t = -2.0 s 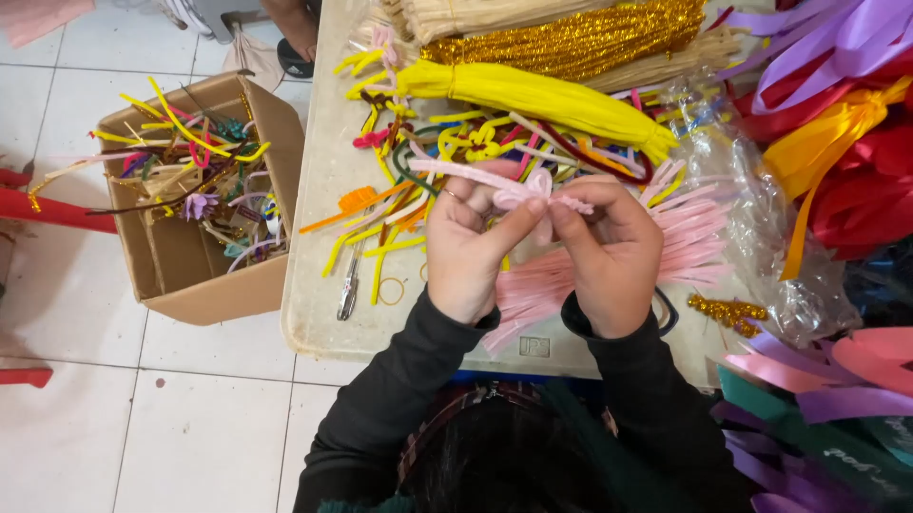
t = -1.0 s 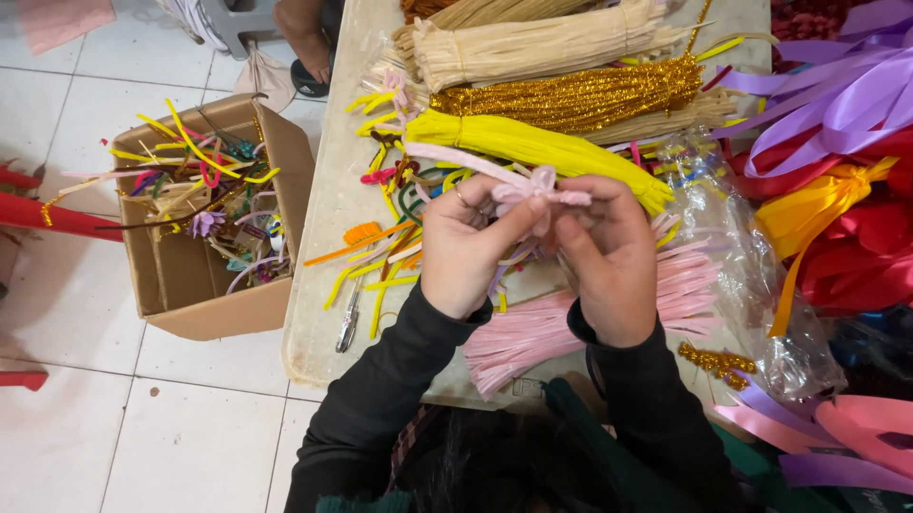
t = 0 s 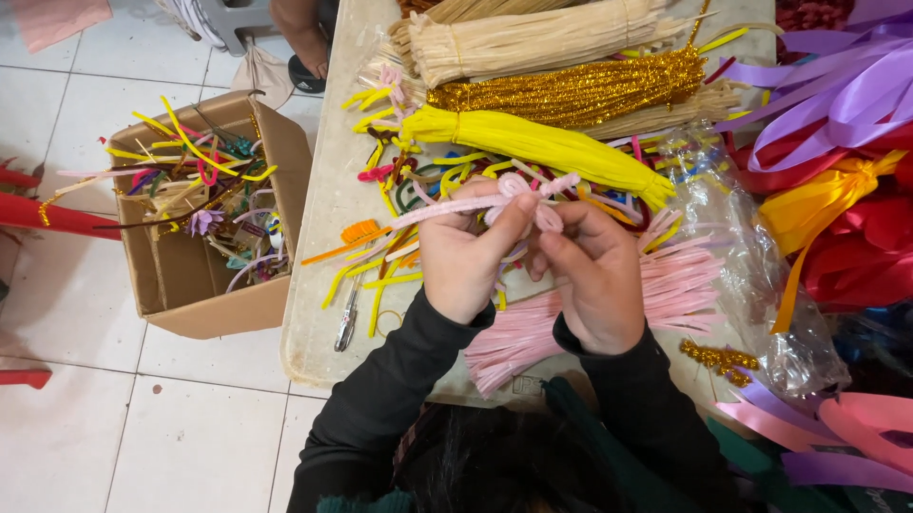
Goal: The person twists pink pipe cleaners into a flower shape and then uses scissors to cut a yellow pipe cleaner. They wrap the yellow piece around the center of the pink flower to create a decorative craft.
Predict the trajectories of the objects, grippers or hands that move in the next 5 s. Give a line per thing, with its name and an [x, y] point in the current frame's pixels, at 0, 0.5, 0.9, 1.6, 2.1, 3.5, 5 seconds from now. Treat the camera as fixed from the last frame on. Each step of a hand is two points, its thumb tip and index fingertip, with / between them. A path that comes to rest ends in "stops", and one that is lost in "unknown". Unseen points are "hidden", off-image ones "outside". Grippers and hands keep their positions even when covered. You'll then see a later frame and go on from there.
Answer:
pink pipe cleaner flower: [522, 201] [530, 214] [538, 220] [540, 239] [548, 238] [561, 209] [553, 242]
left hand: [527, 195]/[520, 187] [541, 214]/[535, 210] [546, 221]/[541, 212] [550, 238]/[537, 242] [548, 241]/[543, 243] [533, 211]/[535, 180] [555, 257]/[539, 255]
right hand: [545, 232]/[545, 223] [554, 227]/[570, 222] [578, 221]/[575, 193] [578, 226]/[578, 238] [619, 225]/[599, 211] [554, 227]/[563, 228] [578, 236]/[587, 226]

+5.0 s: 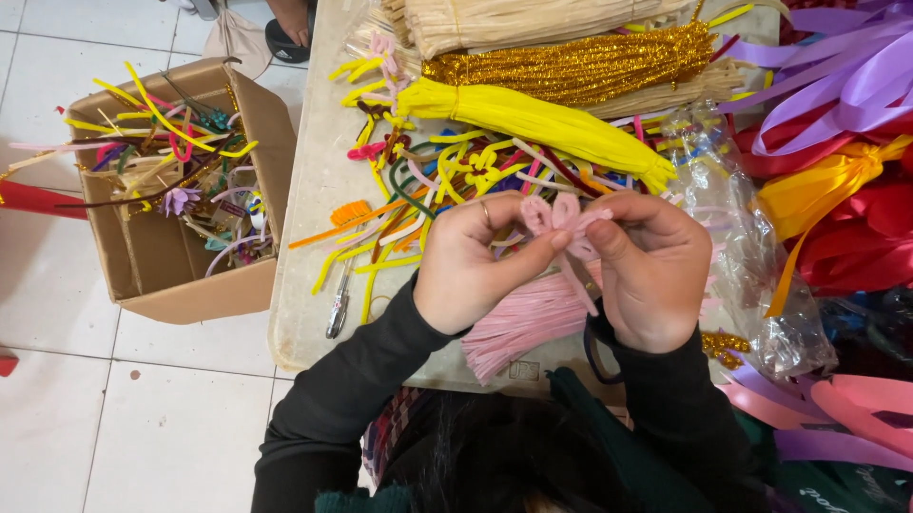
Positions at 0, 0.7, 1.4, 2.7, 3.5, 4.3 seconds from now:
pink pipe cleaner flower: [562, 227] [578, 217] [592, 218] [554, 231] [552, 212] [546, 230]
left hand: [565, 243]/[548, 241] [557, 217]/[556, 188] [553, 229]/[555, 208] [539, 230]/[540, 211] [552, 223]/[547, 203] [555, 246]/[551, 211]
right hand: [589, 220]/[597, 209] [571, 230]/[588, 222] [566, 220]/[579, 223] [574, 272]/[601, 198] [608, 218]/[620, 177] [563, 227]/[567, 231]

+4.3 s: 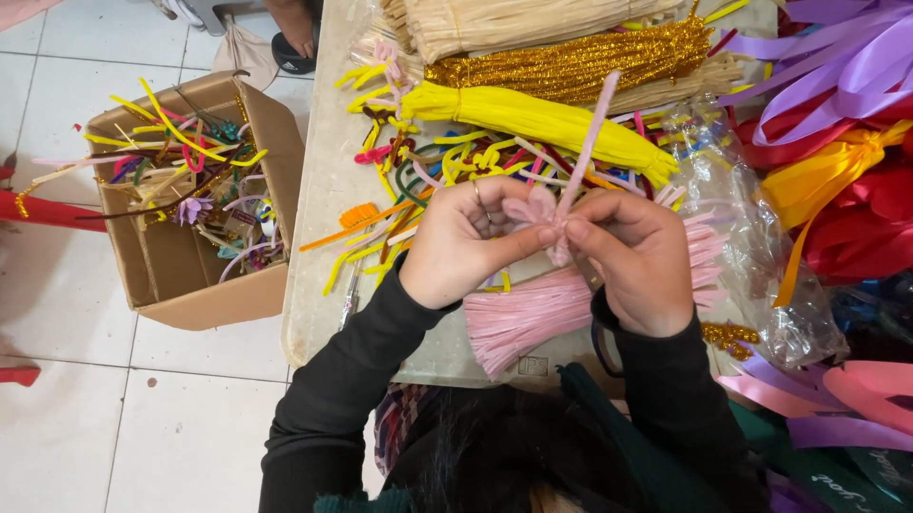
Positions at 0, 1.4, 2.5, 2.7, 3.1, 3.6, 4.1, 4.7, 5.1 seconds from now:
pink pipe cleaner flower: [549, 222] [574, 277] [542, 255] [543, 264] [554, 260] [562, 250] [571, 258] [561, 244] [553, 243]
left hand: [559, 238]/[553, 204] [577, 293]/[577, 261] [498, 272]/[513, 223] [513, 269]/[516, 226] [527, 269]/[540, 261] [536, 259]/[550, 249] [545, 250]/[555, 250] [534, 258]/[554, 244] [538, 250]/[542, 242]
right hand: [566, 219]/[570, 223] [562, 251]/[549, 233] [566, 253]/[561, 247] [567, 254]/[554, 251] [575, 242]/[561, 231] [570, 255]/[571, 239] [572, 253]/[581, 253] [564, 249]/[575, 243] [563, 249]/[569, 235]

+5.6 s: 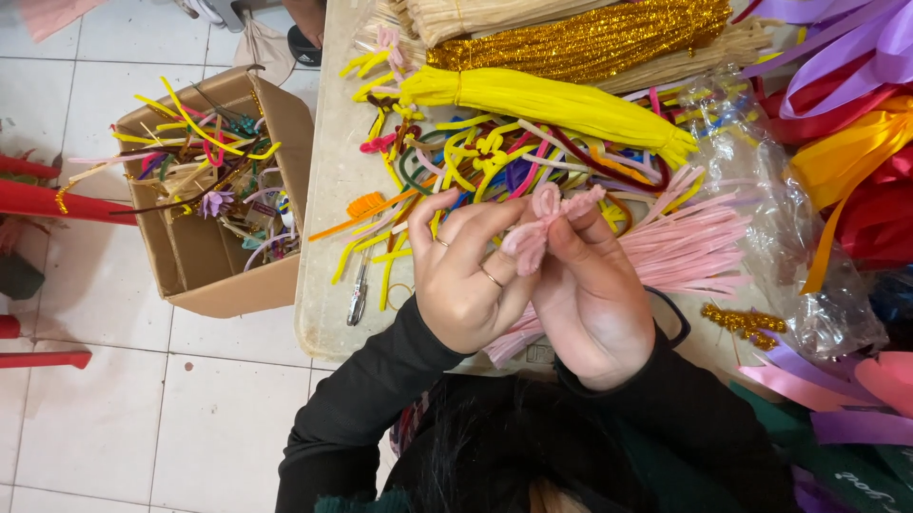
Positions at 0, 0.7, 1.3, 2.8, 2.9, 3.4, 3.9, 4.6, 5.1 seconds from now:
pink pipe cleaner flower: [545, 221] [534, 223] [549, 255] [516, 233] [525, 234] [528, 254] [518, 241] [541, 251] [541, 234]
left hand: [531, 251]/[538, 238] [533, 251]/[531, 220] [538, 273]/[540, 241] [516, 239]/[505, 246] [522, 238]/[512, 231] [532, 262]/[523, 246] [514, 248]/[512, 237] [525, 261]/[528, 232] [507, 248]/[518, 231]
right hand: [558, 227]/[566, 213] [537, 233]/[546, 237] [554, 261]/[549, 243] [573, 248]/[584, 214] [532, 264]/[557, 231] [542, 262]/[551, 257] [588, 243]/[578, 222] [551, 249]/[551, 233] [530, 247]/[544, 237]

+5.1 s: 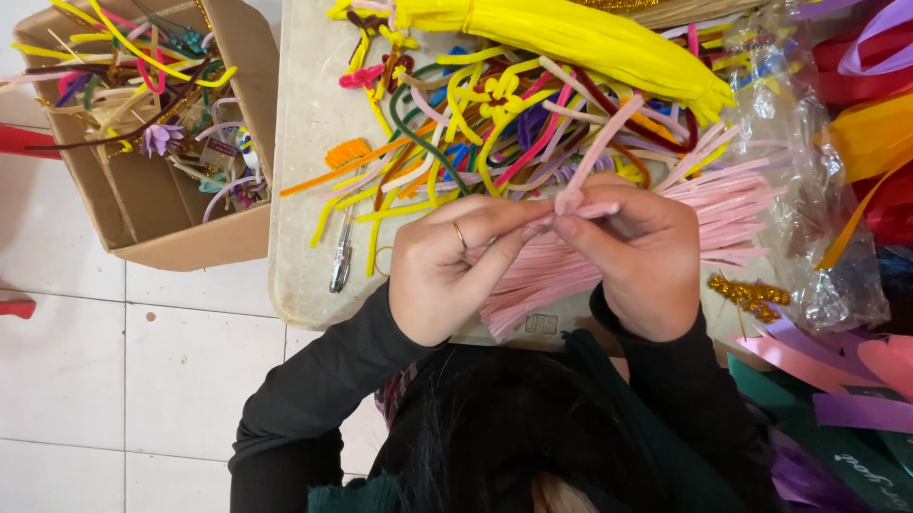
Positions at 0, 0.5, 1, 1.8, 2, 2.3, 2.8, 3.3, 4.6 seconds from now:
pink pipe cleaner flower: [569, 208] [557, 203] [552, 204] [542, 211] [543, 232] [558, 233] [567, 234] [550, 209] [548, 252]
left hand: [531, 226]/[547, 207] [532, 216]/[543, 200] [529, 216]/[539, 200] [503, 225]/[503, 159] [523, 259]/[537, 184] [549, 239]/[556, 220] [566, 251]/[556, 230] [549, 216]/[540, 205] [532, 255]/[543, 244]
right hand: [550, 219]/[567, 208] [545, 204]/[555, 194] [542, 205]/[549, 200] [535, 219]/[531, 206] [541, 248]/[551, 191] [578, 257]/[582, 179] [580, 223]/[579, 217] [574, 220]/[579, 211] [579, 232]/[572, 197]

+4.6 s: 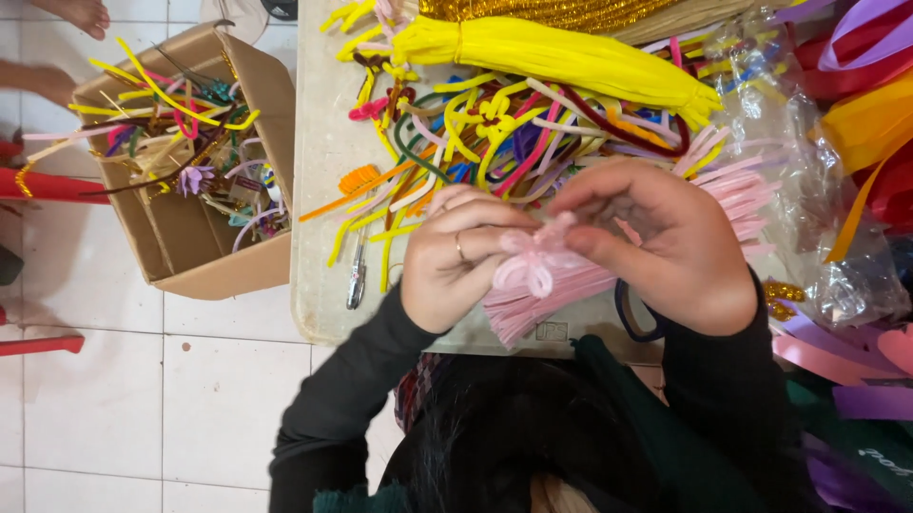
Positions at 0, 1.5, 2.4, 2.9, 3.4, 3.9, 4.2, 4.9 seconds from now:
pink pipe cleaner flower: [538, 255] [407, 308] [383, 278] [384, 266] [476, 149] [441, 162] [405, 197] [456, 280]
scissors with dark blue handles: [622, 256] [622, 256] [622, 256] [624, 246] [659, 267] [648, 276] [658, 260] [576, 305]
yellow pipe cleaner: [489, 151] [489, 151] [489, 151] [489, 151] [487, 177] [490, 160] [485, 186] [513, 223]
left hand: [522, 258]/[533, 248] [411, 309]/[402, 315] [387, 285]/[376, 284] [386, 279]/[409, 288] [480, 153]/[484, 182] [489, 170]/[475, 190] [463, 192]/[442, 238] [479, 291]/[492, 275]
right hand: [565, 234]/[556, 203] [589, 507]/[577, 492] [516, 223]/[498, 203] [651, 293]/[659, 271] [634, 313]/[664, 267] [621, 321]/[635, 287] [627, 303]/[633, 272] [590, 378]/[562, 310]

